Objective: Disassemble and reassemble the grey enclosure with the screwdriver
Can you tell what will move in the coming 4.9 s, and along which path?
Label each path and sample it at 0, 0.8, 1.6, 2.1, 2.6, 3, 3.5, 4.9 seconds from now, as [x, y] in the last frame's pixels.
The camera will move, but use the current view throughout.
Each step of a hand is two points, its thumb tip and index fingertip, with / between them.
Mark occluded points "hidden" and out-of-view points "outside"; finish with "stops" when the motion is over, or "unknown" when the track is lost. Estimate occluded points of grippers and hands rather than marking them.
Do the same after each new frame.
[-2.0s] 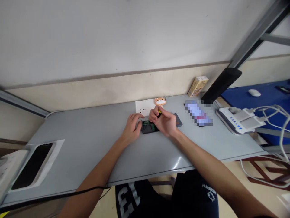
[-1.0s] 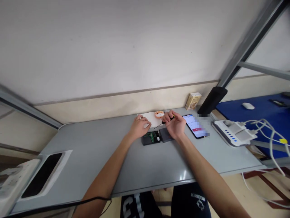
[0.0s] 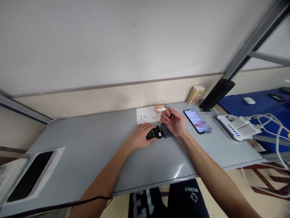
black and yellow screwdriver: [168, 118] [165, 118] [164, 114] [166, 115] [164, 116] stops
left hand: [156, 138]/[157, 129] [156, 138]/[158, 133] [156, 138]/[156, 135] [156, 137]/[157, 134] [156, 137]/[157, 133] [156, 138]/[157, 134] [156, 138]/[156, 134] [156, 139]/[156, 131]
right hand: [169, 108]/[171, 116] [166, 109]/[167, 115] [169, 104]/[168, 110] [170, 105]/[168, 110] [167, 108]/[165, 112] [168, 108]/[164, 117] [169, 108]/[166, 118] [171, 108]/[166, 119]

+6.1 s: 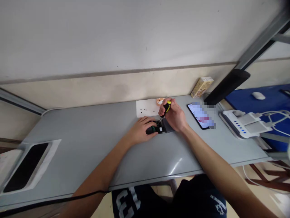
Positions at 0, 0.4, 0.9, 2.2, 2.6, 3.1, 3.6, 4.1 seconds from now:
right hand: [173, 98]/[166, 105] [173, 98]/[168, 104] [172, 98]/[170, 104] [175, 97]/[169, 112] stops

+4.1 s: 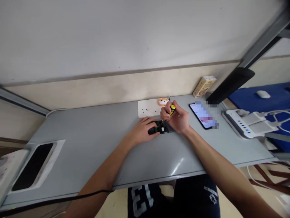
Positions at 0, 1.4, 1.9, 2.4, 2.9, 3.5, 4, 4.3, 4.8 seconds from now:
black and yellow screwdriver: [172, 111] [172, 111] [172, 111] [173, 111] [186, 102] [197, 100] [197, 99] [172, 114] [173, 115]
left hand: [158, 133]/[157, 130] [159, 133]/[159, 128] [159, 132]/[161, 125] [159, 132]/[160, 126] [155, 123]/[156, 123] [157, 112]/[158, 112] [159, 132]/[161, 121] [155, 132]/[158, 121] [161, 139]/[162, 127]
right hand: [177, 98]/[172, 113] [174, 99]/[172, 112] [174, 99]/[173, 112] [174, 99]/[174, 112] [188, 93]/[187, 103] [204, 91]/[199, 97] [202, 89]/[193, 101] [166, 113]/[171, 118] [169, 119]/[171, 120]

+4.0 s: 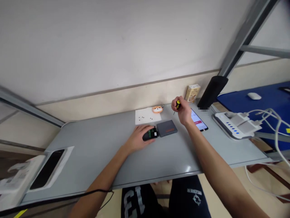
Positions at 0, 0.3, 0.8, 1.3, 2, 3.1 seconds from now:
black and yellow screwdriver: [178, 105] [160, 120] [165, 121] [163, 121] stops
green circuit board: [151, 133] [150, 133] [152, 137] [159, 147] stops
left hand: [152, 138]/[153, 127] [149, 138]/[151, 127] [152, 143]/[152, 132] [158, 153]/[159, 140] [137, 129]/[139, 130] [137, 129]/[139, 126]
right hand: [179, 98]/[175, 108] [155, 119]/[161, 123] [160, 125]/[164, 126] [158, 121]/[161, 121] stops

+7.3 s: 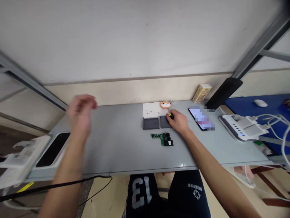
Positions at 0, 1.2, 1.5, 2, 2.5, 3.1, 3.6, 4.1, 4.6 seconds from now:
black and yellow screwdriver: [171, 116] [172, 115] [176, 113] [177, 113] [173, 116] [175, 114] [175, 143] [162, 117] [160, 124]
green circuit board: [164, 139] [164, 139] [164, 139] [164, 139] [164, 139] [164, 139] [164, 139] [154, 114] [152, 123]
left hand: [110, 107]/[111, 105] [146, 129]/[147, 118] [146, 129]/[147, 118] [146, 129]/[146, 117] [146, 128]/[146, 117] [145, 129]/[146, 117] [141, 121]/[143, 116] [140, 121]/[142, 120] [141, 122]/[143, 120]
right hand: [168, 114]/[169, 117] [168, 114]/[170, 117] [172, 112]/[174, 115] [173, 111]/[175, 114] [169, 115]/[168, 116] [170, 113]/[170, 114] [168, 146]/[164, 136] [157, 123]/[156, 118] [155, 126]/[155, 122]

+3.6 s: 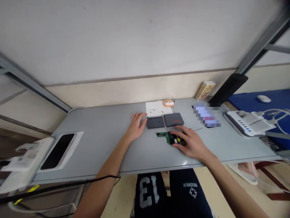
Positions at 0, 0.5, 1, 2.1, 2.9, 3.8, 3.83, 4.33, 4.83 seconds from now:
black and yellow screwdriver: [182, 141] [168, 115] [165, 122] [190, 105] [175, 106] [175, 108] stops
green circuit board: [170, 137] [159, 112] [157, 121] [159, 122] stops
left hand: [146, 120]/[148, 115] [145, 120]/[146, 118] [146, 121]/[148, 118] [161, 125]/[161, 113] [159, 127]/[160, 114] [157, 119]/[157, 118] stops
right hand: [175, 144]/[171, 134] [163, 121]/[161, 116] [161, 125]/[160, 121] [194, 97]/[187, 101] [180, 99]/[176, 105] [179, 99]/[174, 107] stops

